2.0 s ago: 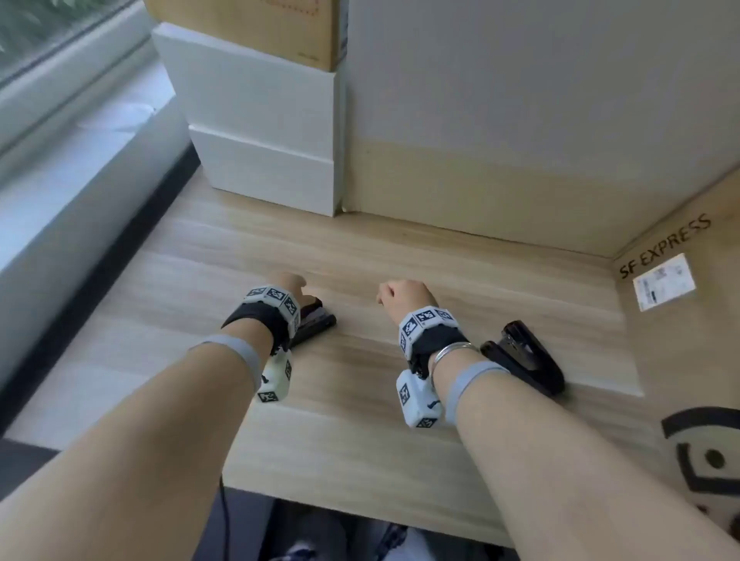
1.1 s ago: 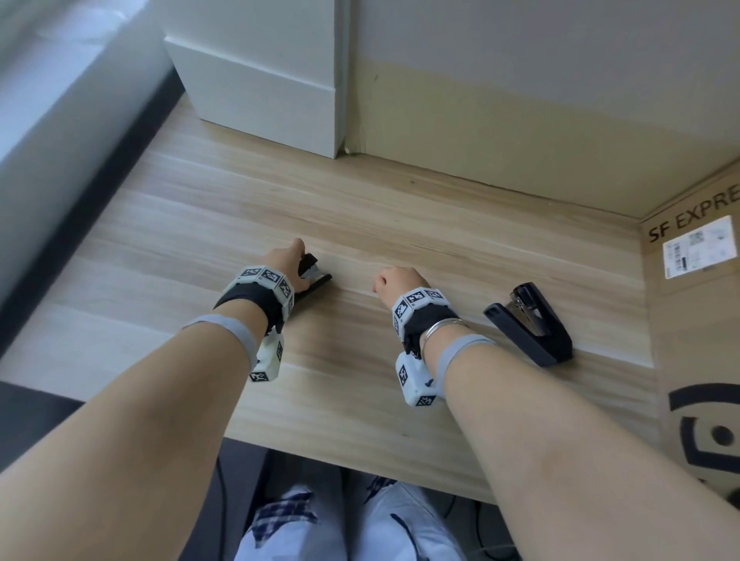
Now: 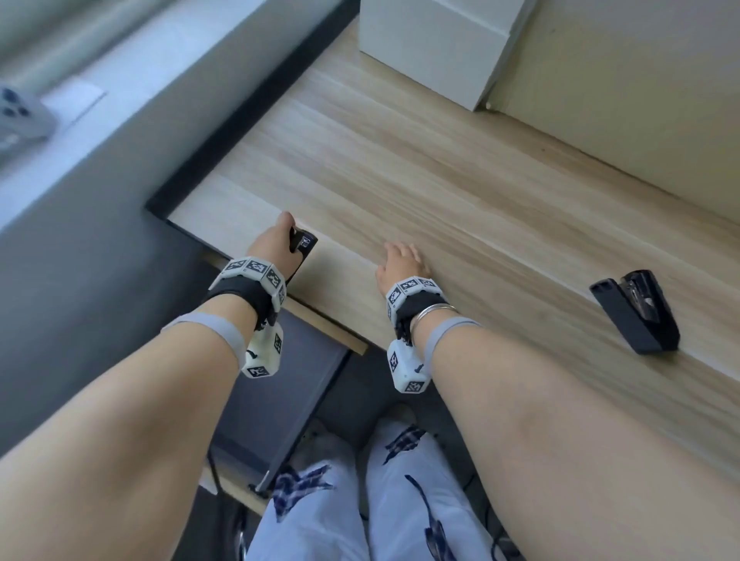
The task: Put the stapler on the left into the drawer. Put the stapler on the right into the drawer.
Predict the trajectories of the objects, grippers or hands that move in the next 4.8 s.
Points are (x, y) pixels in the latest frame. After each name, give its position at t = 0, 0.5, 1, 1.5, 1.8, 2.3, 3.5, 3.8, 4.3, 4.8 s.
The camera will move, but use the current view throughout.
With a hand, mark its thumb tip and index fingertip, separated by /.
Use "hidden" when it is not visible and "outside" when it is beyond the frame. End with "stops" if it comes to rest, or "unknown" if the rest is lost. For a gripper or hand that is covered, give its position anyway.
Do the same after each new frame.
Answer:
small black stapler: (299, 249) (208, 319) (228, 357) (236, 352) (234, 348) hidden hidden hidden hidden hidden
large black stapler: (637, 312) (637, 312) (637, 312) (637, 312) (637, 312) (637, 312) (606, 300) (604, 299) (589, 298) (509, 262)
left hand: (297, 248)/(292, 234) (204, 327)/(201, 311) (225, 368)/(220, 355) (236, 361)/(230, 348) (240, 355)/(231, 339) (264, 308)/(265, 305) (487, 242)/(487, 241) (484, 244)/(484, 245) (484, 254)/(483, 255) (508, 287)/(497, 240)
right hand: (388, 264)/(393, 241) (344, 271)/(352, 236) (345, 272)/(351, 236) (345, 273)/(352, 237) (344, 273)/(352, 238) (348, 277)/(351, 242) (622, 294)/(647, 293) (616, 297)/(639, 300) (587, 290)/(611, 298) (509, 248)/(522, 258)

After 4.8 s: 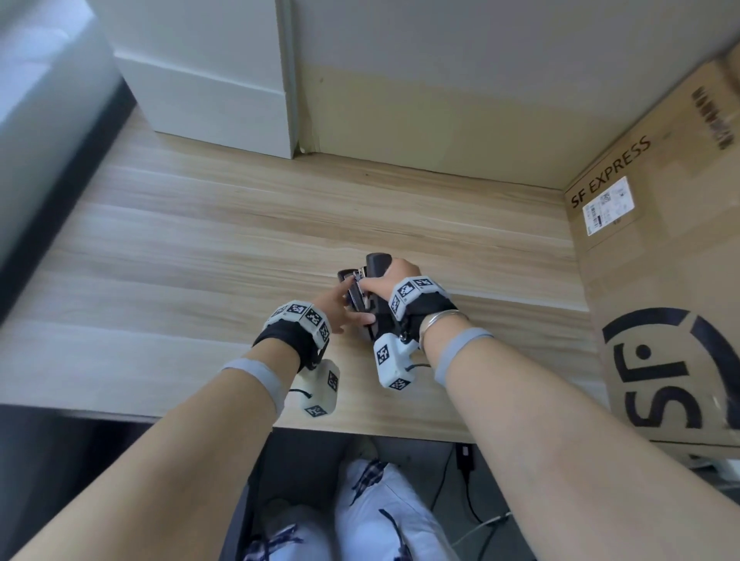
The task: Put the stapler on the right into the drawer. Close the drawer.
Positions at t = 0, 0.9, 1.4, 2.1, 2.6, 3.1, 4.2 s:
large black stapler: (370, 291) (124, 402) (120, 508) (195, 486) (205, 491) (197, 504) (197, 504)
gray drawer with wooden front: (155, 528) (155, 528) (155, 528) (155, 528) (155, 528) (155, 528) (148, 510)
left hand: (373, 317)/(354, 275) (141, 422)/(133, 379) (125, 532)/(127, 472) (201, 512)/(195, 464) (208, 517)/(202, 476) (129, 552)/(124, 542) outside
right hand: (362, 281)/(379, 284) (250, 317)/(254, 339) (248, 343)/(246, 310) (250, 350)/(247, 312) stops

